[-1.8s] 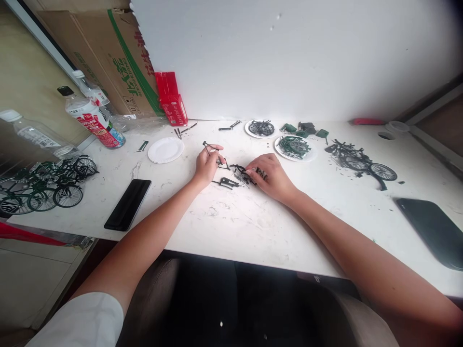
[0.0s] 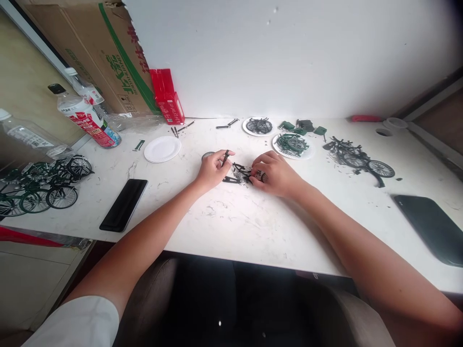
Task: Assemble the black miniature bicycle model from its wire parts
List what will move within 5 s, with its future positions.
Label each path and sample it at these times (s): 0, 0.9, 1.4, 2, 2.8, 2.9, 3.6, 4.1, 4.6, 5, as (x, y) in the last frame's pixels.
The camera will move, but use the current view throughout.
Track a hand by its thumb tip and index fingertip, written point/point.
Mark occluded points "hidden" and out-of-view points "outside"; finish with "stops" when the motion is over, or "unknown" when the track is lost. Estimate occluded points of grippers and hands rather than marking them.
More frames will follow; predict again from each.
black miniature bicycle frame: (224, 159) (227, 163) (231, 166) stops
left hand: (229, 162)/(234, 155) (233, 164)/(238, 156) (235, 170)/(241, 158) (234, 170)/(241, 159) stops
right hand: (251, 179)/(252, 177) (256, 162)/(253, 162) (260, 160)/(253, 160) (261, 159)/(253, 161) (260, 160)/(252, 163) stops

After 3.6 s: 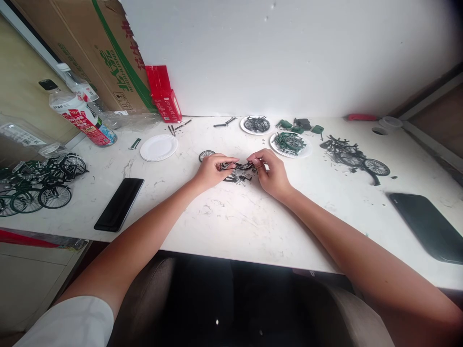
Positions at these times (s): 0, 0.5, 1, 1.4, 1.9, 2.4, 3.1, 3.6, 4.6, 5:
left hand: (233, 169)/(239, 160) (233, 169)/(239, 160) (233, 169)/(239, 160) (233, 169)/(239, 161) (233, 168)/(240, 162) (232, 168)/(240, 163) (233, 173)/(240, 169) (236, 171)/(243, 162) (243, 157)/(244, 161) (243, 165)/(246, 173)
right hand: (255, 159)/(249, 162) (254, 159)/(248, 162) (255, 159)/(249, 161) (255, 159)/(249, 162) (252, 162)/(245, 163) (243, 172)/(241, 166) (236, 181)/(231, 178) (240, 173)/(234, 171) (243, 172)/(241, 166) (246, 168)/(246, 165)

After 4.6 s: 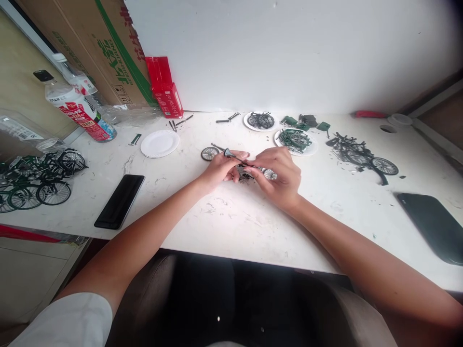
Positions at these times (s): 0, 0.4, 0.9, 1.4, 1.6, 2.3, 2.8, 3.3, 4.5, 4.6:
black miniature bicycle frame: (230, 156) (231, 159) (230, 155) (223, 149) (221, 149) (226, 153) (228, 155) (231, 156) stops
left hand: (248, 154)/(248, 159) (248, 162)/(250, 171) (248, 160)/(244, 170) (237, 151)/(234, 162) (233, 148)/(231, 157) (232, 151)/(229, 161) (234, 154)/(232, 162) (237, 157)/(235, 164) stops
right hand: (248, 170)/(246, 164) (251, 165)/(250, 163) (252, 163)/(251, 162) (259, 159)/(255, 159) (266, 164)/(255, 162) (252, 172)/(258, 167) (255, 163)/(255, 163) (257, 158)/(249, 153) (249, 164)/(248, 160) (249, 164)/(247, 160)

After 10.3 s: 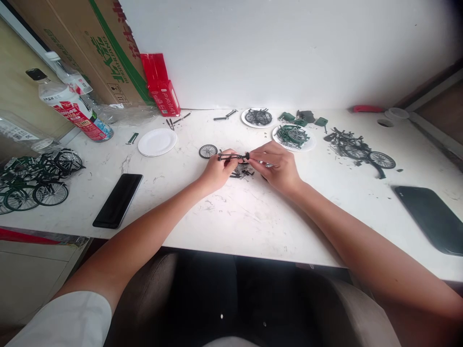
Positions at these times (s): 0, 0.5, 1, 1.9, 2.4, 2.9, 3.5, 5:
black miniature bicycle frame: (234, 157) (233, 160) (231, 159) (233, 161) (233, 164) (233, 164) (233, 164) (236, 170)
left hand: (239, 156)/(241, 161) (237, 157)/(237, 162) (238, 157)/(236, 165) (240, 159)/(235, 168) (241, 157)/(237, 168) (240, 157)/(239, 167) (240, 160)/(236, 170) (246, 159)/(246, 171)
right hand: (249, 163)/(245, 160) (248, 160)/(245, 152) (247, 162)/(247, 158) (248, 167)/(246, 163) (248, 166)/(244, 164) (247, 167)/(243, 164) (247, 168)/(242, 167) (257, 159)/(255, 166)

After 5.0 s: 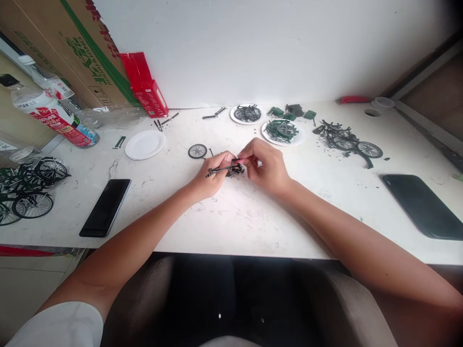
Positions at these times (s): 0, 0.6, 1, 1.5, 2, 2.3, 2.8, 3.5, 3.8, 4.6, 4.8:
black miniature bicycle frame: (224, 169) (216, 158) (218, 156) (222, 161) (219, 158) (219, 159) (216, 165) (216, 169) (221, 172) (218, 170) (219, 166)
left hand: (232, 157)/(234, 169) (228, 155)/(220, 173) (227, 155)/(222, 170) (230, 161)/(222, 176) (229, 158)/(221, 174) (226, 158)/(220, 171) (225, 162)/(214, 171) stops
right hand: (243, 156)/(242, 163) (237, 160)/(234, 156) (236, 159)/(229, 159) (236, 161)/(230, 166) (233, 161)/(227, 164) (232, 162)/(229, 159) (233, 160)/(233, 159) (229, 163)/(232, 165) (233, 161)/(232, 165) (229, 164)/(225, 161) (235, 156)/(229, 154)

